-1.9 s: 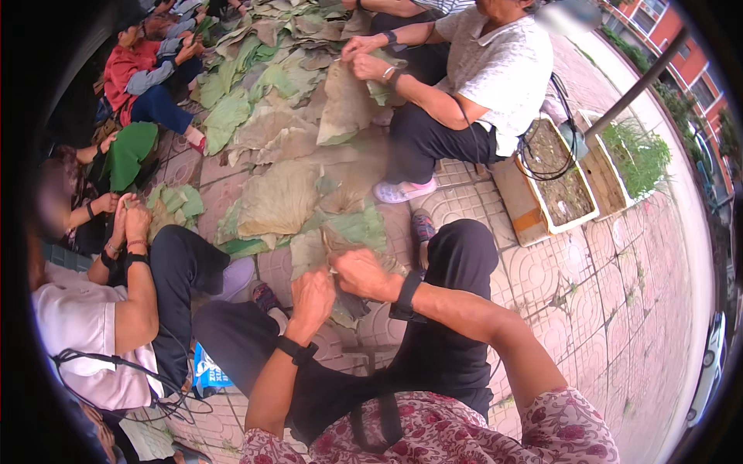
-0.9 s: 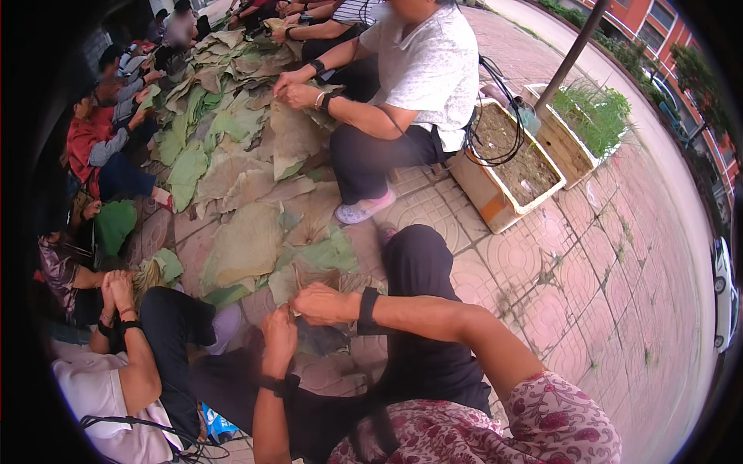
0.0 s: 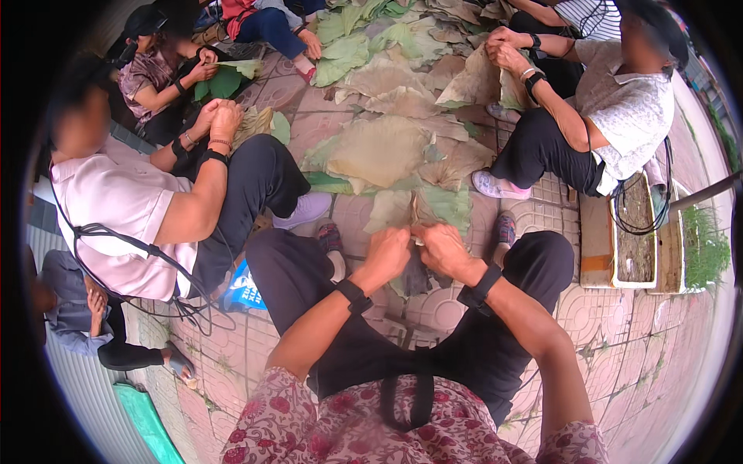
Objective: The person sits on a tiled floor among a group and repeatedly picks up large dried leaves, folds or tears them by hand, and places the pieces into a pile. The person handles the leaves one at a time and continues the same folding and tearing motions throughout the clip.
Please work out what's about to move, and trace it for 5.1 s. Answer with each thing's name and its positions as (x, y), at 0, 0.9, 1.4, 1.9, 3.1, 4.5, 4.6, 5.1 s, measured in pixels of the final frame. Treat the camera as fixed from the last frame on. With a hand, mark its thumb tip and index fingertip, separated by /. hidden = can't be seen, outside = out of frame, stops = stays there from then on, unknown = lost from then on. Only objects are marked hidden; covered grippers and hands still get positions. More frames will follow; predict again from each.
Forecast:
left hand: (403, 246)/(403, 240) (408, 244)/(407, 242) (410, 245)/(408, 242) (418, 250)/(417, 249) (420, 248)/(418, 246) (413, 234)/(411, 231) (412, 237)/(408, 233) (410, 243)/(400, 239)
right hand: (425, 249)/(412, 234) (428, 248)/(420, 239) (430, 249)/(420, 240) (434, 256)/(433, 246) (436, 253)/(436, 248) (438, 208)/(432, 220) (433, 209)/(426, 220) (447, 207)/(444, 189)

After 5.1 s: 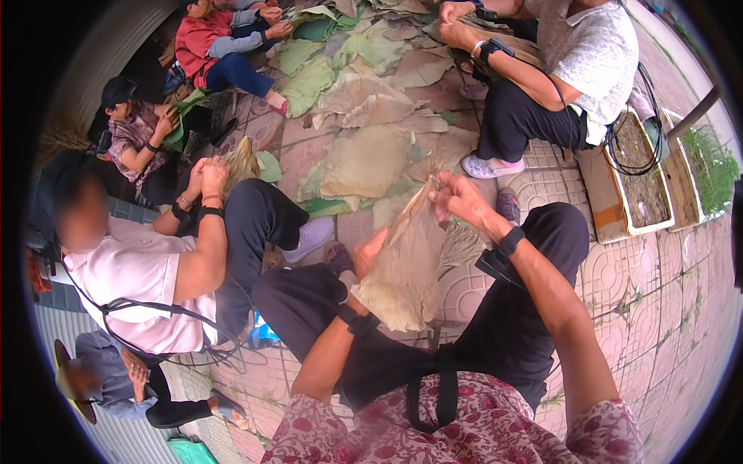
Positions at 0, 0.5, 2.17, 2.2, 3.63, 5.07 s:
large dried brown lotus leaf: (409, 258) (414, 248) (428, 247) (428, 247) (425, 259) (421, 264)
left hand: (405, 246)/(396, 243) (401, 242)/(399, 241) (421, 239)/(419, 238) (421, 239)/(419, 237) (416, 241)/(412, 238) (412, 244)/(408, 242)
right hand: (435, 201)/(431, 185) (409, 265)/(417, 238) (433, 237)/(430, 224) (434, 237)/(430, 224) (430, 242)/(433, 239) (427, 246)/(426, 239)

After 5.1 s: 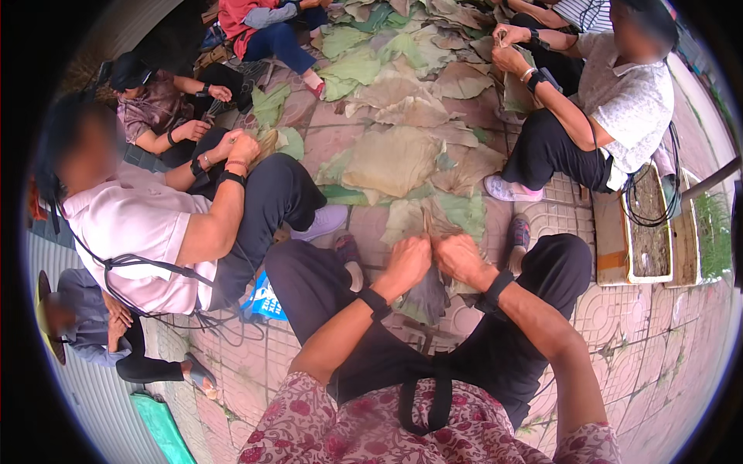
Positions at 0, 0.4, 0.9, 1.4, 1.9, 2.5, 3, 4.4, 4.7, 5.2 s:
left hand: (426, 250)/(422, 247) (428, 248)/(424, 248) (424, 254)/(422, 248) (429, 251)/(425, 245) (426, 249)/(426, 236) stops
right hand: (440, 254)/(440, 248) (442, 249)/(438, 230) (442, 255)/(439, 247) (443, 256)/(441, 242) (441, 259)/(443, 256) (442, 260)/(443, 257) (439, 257)/(443, 235) stops

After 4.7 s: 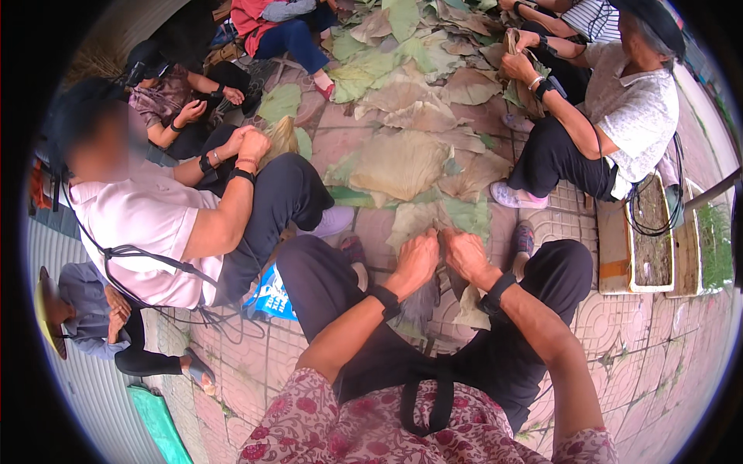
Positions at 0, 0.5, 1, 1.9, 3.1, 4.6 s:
large dried brown lotus leaf: (441, 278) (442, 281) (441, 281) (441, 284) (448, 292) (434, 303)

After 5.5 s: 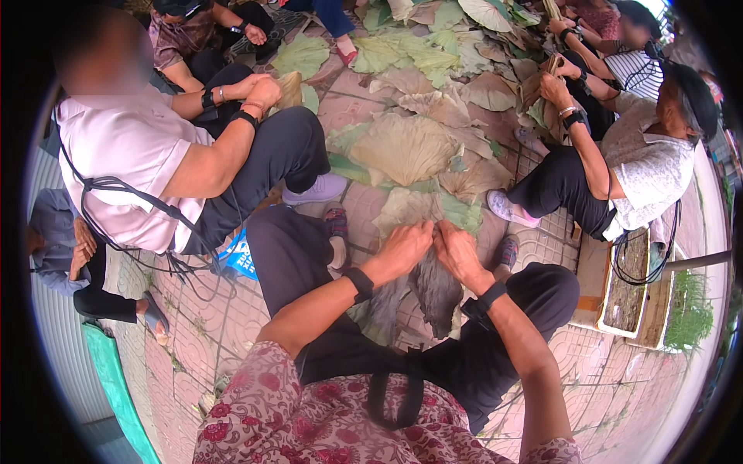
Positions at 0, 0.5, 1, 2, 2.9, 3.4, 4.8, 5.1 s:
large dried brown lotus leaf: (425, 284) (424, 279) (424, 286) (429, 277) (434, 276) (429, 276) (431, 282) (439, 273)
left hand: (424, 237)/(421, 232) (426, 238)/(425, 231) (432, 228)/(426, 227) (429, 227)/(432, 224) (433, 231)/(437, 230) (426, 240)/(426, 239) (425, 256)/(424, 254) (425, 256)/(425, 256)
right hand: (436, 235)/(439, 230) (439, 233)/(441, 230) (443, 230)/(444, 226) (445, 227)/(448, 218) (449, 231)/(447, 226) (440, 237)/(443, 234) (431, 253)/(437, 249) (433, 248)/(433, 249)

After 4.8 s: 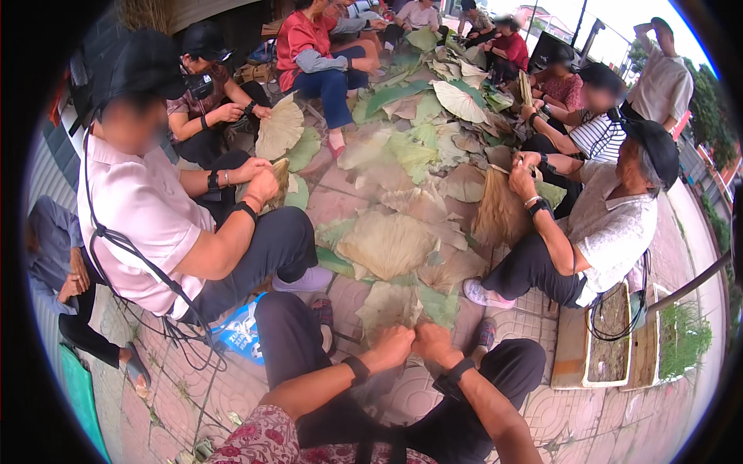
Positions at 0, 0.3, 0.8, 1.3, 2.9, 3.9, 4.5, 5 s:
large dried brown lotus leaf: (412, 365) (419, 357) (409, 357) (406, 361) (407, 372) (415, 365) (411, 361) (415, 345)
left hand: (405, 343)/(404, 341) (406, 344)/(406, 343) (407, 343)/(405, 342) (405, 342)/(404, 341) (406, 344)/(404, 345) (406, 345)/(405, 344) (405, 340)/(403, 337) (401, 326)/(397, 324)
right hand: (411, 340)/(417, 336) (413, 336)/(413, 336) (411, 334)/(413, 325) (408, 337)/(414, 328) (414, 346)/(415, 342) (413, 343)/(417, 340) (410, 340)/(416, 340) (427, 305)/(427, 311)

